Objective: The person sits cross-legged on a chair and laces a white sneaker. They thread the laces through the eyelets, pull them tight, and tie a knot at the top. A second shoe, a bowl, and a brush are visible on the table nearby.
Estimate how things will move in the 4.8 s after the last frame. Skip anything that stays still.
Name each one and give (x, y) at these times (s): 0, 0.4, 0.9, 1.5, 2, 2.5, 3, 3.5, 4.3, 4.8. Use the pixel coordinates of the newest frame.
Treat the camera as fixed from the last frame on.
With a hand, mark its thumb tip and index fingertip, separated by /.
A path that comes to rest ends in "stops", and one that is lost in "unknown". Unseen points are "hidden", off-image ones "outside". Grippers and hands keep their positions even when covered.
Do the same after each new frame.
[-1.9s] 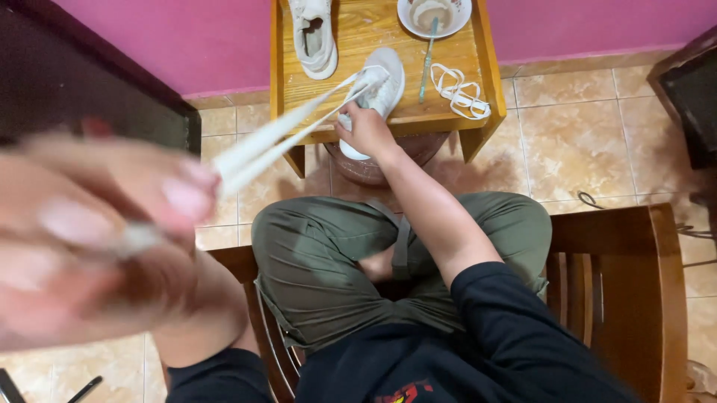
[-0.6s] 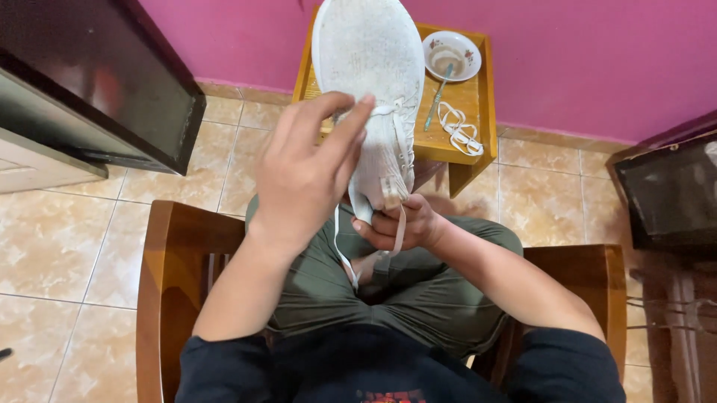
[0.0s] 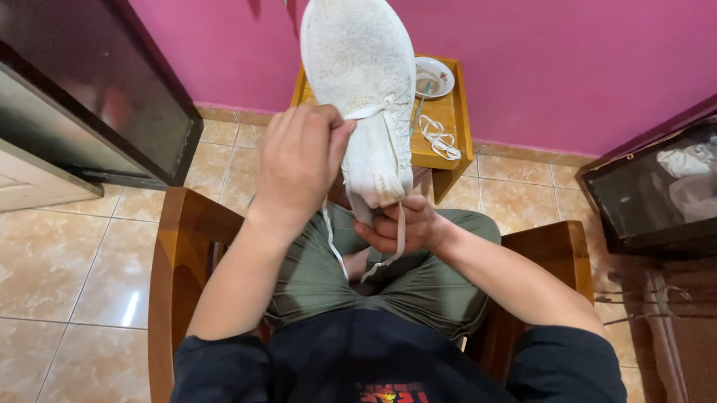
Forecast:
white sneaker: (367, 112) (398, 122) (400, 135) (401, 131) (387, 124) (394, 123) (392, 120) (404, 126) (396, 129) (390, 131)
white shoelace: (362, 113) (391, 133) (397, 141) (398, 138) (386, 122) (393, 126) (391, 112) (408, 109) (400, 118) (392, 124)
left hand: (348, 120)/(338, 121) (364, 147)/(372, 135) (371, 139)/(369, 149) (372, 148)/(382, 136) (355, 125)/(346, 162) (370, 139)/(372, 131) (360, 111)/(347, 123) (352, 118)/(358, 120) (375, 125)/(373, 121) (371, 140)/(381, 120)
right hand: (360, 222)/(359, 231) (382, 233)/(376, 247) (372, 253)/(371, 262) (378, 241)/(368, 254) (358, 249)/(351, 258) (364, 241)/(361, 254) (360, 244)/(359, 256) (360, 256)/(364, 258) (357, 263)/(365, 269) (352, 267)/(360, 269)

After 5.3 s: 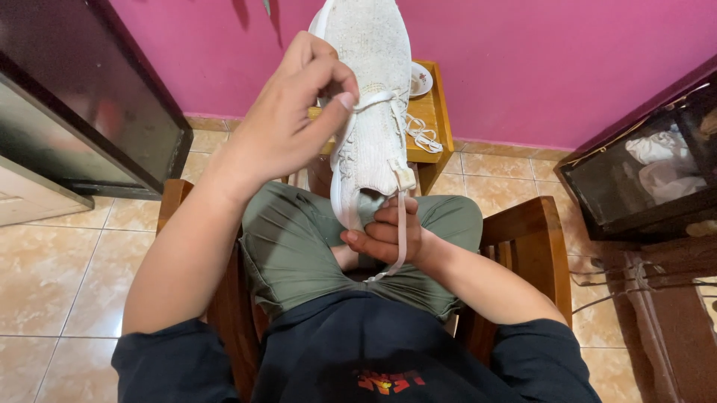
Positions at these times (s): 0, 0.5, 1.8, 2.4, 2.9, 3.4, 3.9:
white sneaker: (372, 112) (365, 114) (372, 120) (375, 115) (382, 116) (369, 99) (361, 90)
white shoelace: (371, 98) (366, 104) (373, 112) (372, 99) (381, 98) (368, 85) (352, 124)
left hand: (350, 96)/(353, 100) (351, 118)/(349, 109) (328, 104)/(342, 120) (341, 100)/(338, 114) (369, 119)/(360, 123) (357, 117)/(350, 117) (347, 153)/(347, 149)
right hand: (347, 232)/(350, 234) (352, 229)/(346, 233) (359, 234)/(355, 242) (345, 240)/(348, 239) (347, 237)/(350, 234) (339, 200)/(335, 201) (342, 148)/(345, 147)

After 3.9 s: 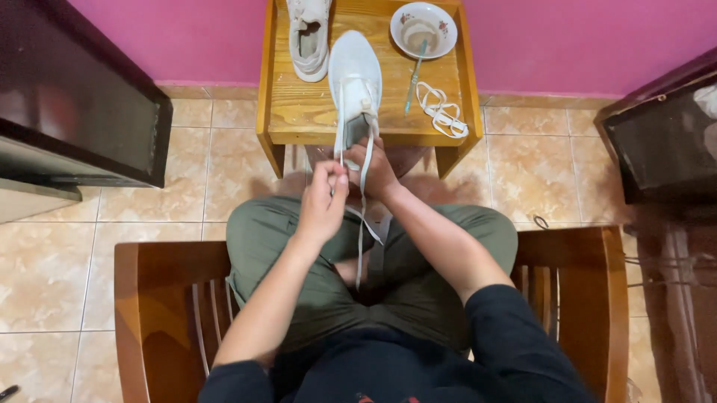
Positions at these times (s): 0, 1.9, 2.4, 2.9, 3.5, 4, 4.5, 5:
white sneaker: (355, 98) (350, 132) stops
white shoelace: (347, 140) (265, 60) (325, 100) (359, 115) (366, 111) (368, 122) (368, 127) (363, 127)
left hand: (343, 178)/(343, 171) (426, 33)/(445, 28) (428, 69)/(435, 58) (341, 113)/(337, 105) (347, 122)/(336, 116) (345, 123)/(334, 121) (346, 126)/(336, 120) (344, 127)/(341, 118)
right hand: (337, 161)/(341, 160) (304, 96)/(276, 62) (382, 122)/(384, 111) (373, 140)/(370, 149) (420, 121)/(407, 121) (463, 134)/(455, 103) (397, 153)/(378, 145) (396, 136)/(389, 123)

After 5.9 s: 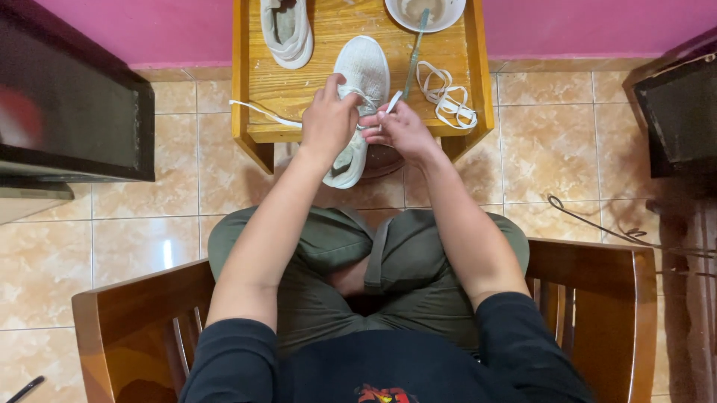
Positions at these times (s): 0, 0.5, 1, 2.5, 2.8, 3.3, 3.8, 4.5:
white shoelace: (369, 103) (364, 96) (363, 95) (360, 94) (360, 95) (366, 92) (365, 90) (383, 165)
left hand: (352, 107)/(355, 106) (359, 115)/(361, 104) (360, 118)/(362, 105) (355, 113)/(356, 99) (355, 114)/(356, 100) (353, 113)/(353, 98) (354, 116)/(350, 98) (350, 114)/(342, 93)
right hand: (377, 112)/(378, 108) (368, 104)/(369, 91) (363, 105)/(365, 92) (359, 117)/(362, 106) (363, 113)/(362, 109) (364, 117)/(363, 112) (363, 113)/(368, 113) (675, 401)/(641, 376)

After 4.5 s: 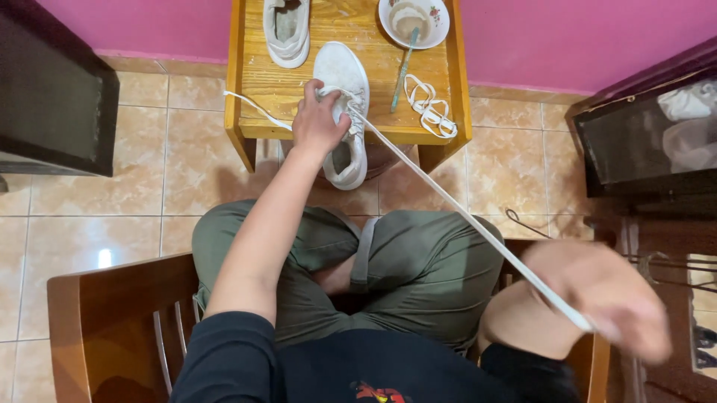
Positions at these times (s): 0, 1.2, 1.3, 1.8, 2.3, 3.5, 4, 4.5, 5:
white sneaker: (344, 113) (350, 113) (350, 113) (350, 114) (351, 114) (361, 117) (362, 118) (360, 115) (349, 115)
white shoelace: (398, 153) (359, 106) (357, 101) (339, 99) (339, 103) (279, 96) (255, 96) (326, 105) (324, 107)
left hand: (345, 115)/(338, 95) (343, 104)/(325, 97) (340, 99)/(323, 100) (331, 100)/(324, 103) (332, 110)/(319, 120) (32, 117)/(33, 102) outside (282, 127)/(275, 129) (325, 113)/(319, 109)
right hand: (649, 351)/(626, 328) (364, 126)/(367, 117) (354, 135)/(367, 103) (351, 149)/(358, 117) (349, 151)/(359, 114) (376, 121)/(390, 94) (377, 127)/(385, 97) (373, 125)/(380, 96) (360, 143)/(365, 95)

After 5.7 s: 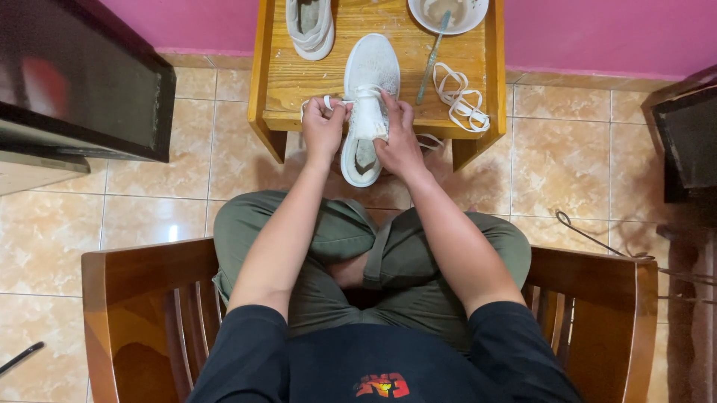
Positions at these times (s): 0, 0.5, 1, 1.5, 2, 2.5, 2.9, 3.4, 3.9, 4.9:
left hand: (340, 106)/(337, 104) (348, 107)/(345, 99) (350, 106)/(350, 100) (346, 107)/(345, 100) (352, 110)/(351, 107) (350, 108)/(349, 102) (351, 108)/(348, 105) (354, 114)/(353, 109) (358, 113)/(358, 106) (358, 108)/(356, 106)
right hand: (382, 142)/(380, 90) (382, 142)/(378, 92) (375, 141)/(363, 101) (354, 140)/(357, 100) (361, 130)/(359, 100) (361, 130)/(358, 101) (363, 131)/(360, 102) (367, 135)/(360, 107) (365, 112)/(368, 110) (366, 109)/(369, 108)

